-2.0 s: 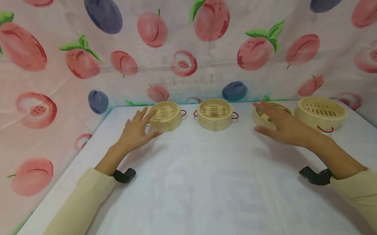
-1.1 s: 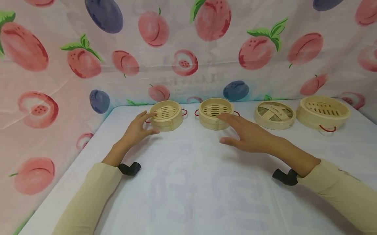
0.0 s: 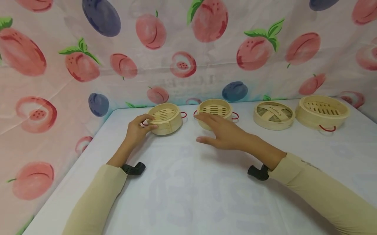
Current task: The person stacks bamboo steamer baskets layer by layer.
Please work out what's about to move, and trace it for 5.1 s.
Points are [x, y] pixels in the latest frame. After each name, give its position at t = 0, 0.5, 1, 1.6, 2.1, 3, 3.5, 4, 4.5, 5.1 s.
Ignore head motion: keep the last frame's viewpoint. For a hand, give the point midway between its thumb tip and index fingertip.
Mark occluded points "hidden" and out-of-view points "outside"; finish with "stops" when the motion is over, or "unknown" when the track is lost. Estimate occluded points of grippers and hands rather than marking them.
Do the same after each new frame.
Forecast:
small bamboo steamer basket with red handles: [165, 118] [166, 121] [170, 121] [180, 124] [186, 126] [206, 137] [213, 145] [212, 150] stops
left hand: [157, 123] [157, 125] [159, 126] [169, 131] [172, 130] [189, 143] [196, 150] [196, 155] [196, 152] [196, 150]
right hand: [196, 128] [188, 124] [186, 119] [195, 125] [205, 130] [226, 139] [233, 147] [232, 152] [231, 149] [230, 149]

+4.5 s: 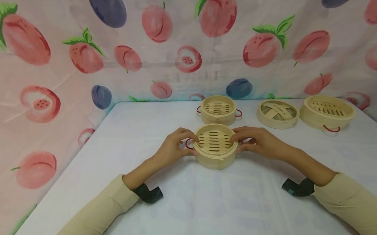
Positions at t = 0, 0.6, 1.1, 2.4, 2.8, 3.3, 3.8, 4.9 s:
small bamboo steamer basket with red handles: [219, 110] [219, 110] [219, 110] [219, 110] [219, 110] [218, 111] [217, 110] [212, 100]
right hand: [235, 146] [234, 146] [234, 146] [234, 104] [231, 111] [232, 111] [232, 113] [234, 104]

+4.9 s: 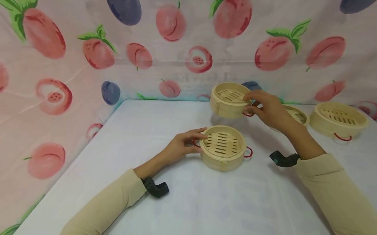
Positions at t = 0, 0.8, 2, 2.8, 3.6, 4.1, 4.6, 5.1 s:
small bamboo steamer basket with red handles: [223, 148] [223, 147] [223, 149] [223, 154] [223, 157] stops
small bamboo steamer basket with red handles: [230, 101] [232, 104] [228, 118] [224, 128] [225, 132] stops
left hand: [205, 144] [206, 144] [205, 139] [202, 134] stops
right hand: [244, 106] [245, 110] [241, 124] [240, 132] [240, 140] [238, 144] [239, 144] [245, 132]

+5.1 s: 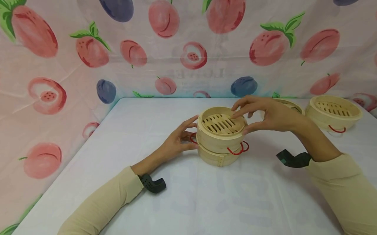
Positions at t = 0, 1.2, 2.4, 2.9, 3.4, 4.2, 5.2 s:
right hand: [240, 127] [243, 127] [243, 130] [243, 124] [237, 128] [237, 139] [239, 135]

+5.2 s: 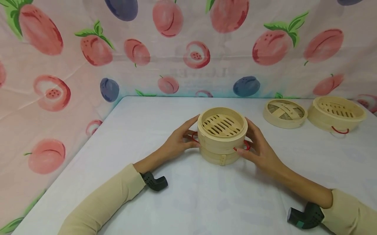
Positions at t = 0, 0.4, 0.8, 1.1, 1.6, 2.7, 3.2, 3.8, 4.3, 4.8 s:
right hand: [241, 134] [242, 132] [242, 132] [243, 132] [244, 131] [244, 130] [245, 130] stops

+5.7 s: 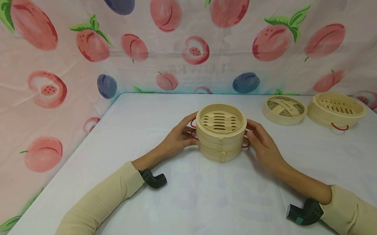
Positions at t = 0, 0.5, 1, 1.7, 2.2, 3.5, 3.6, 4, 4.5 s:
right hand: [245, 126] [246, 125] [251, 128] [250, 127] [250, 126] [262, 116] [269, 111] [295, 102] [308, 103]

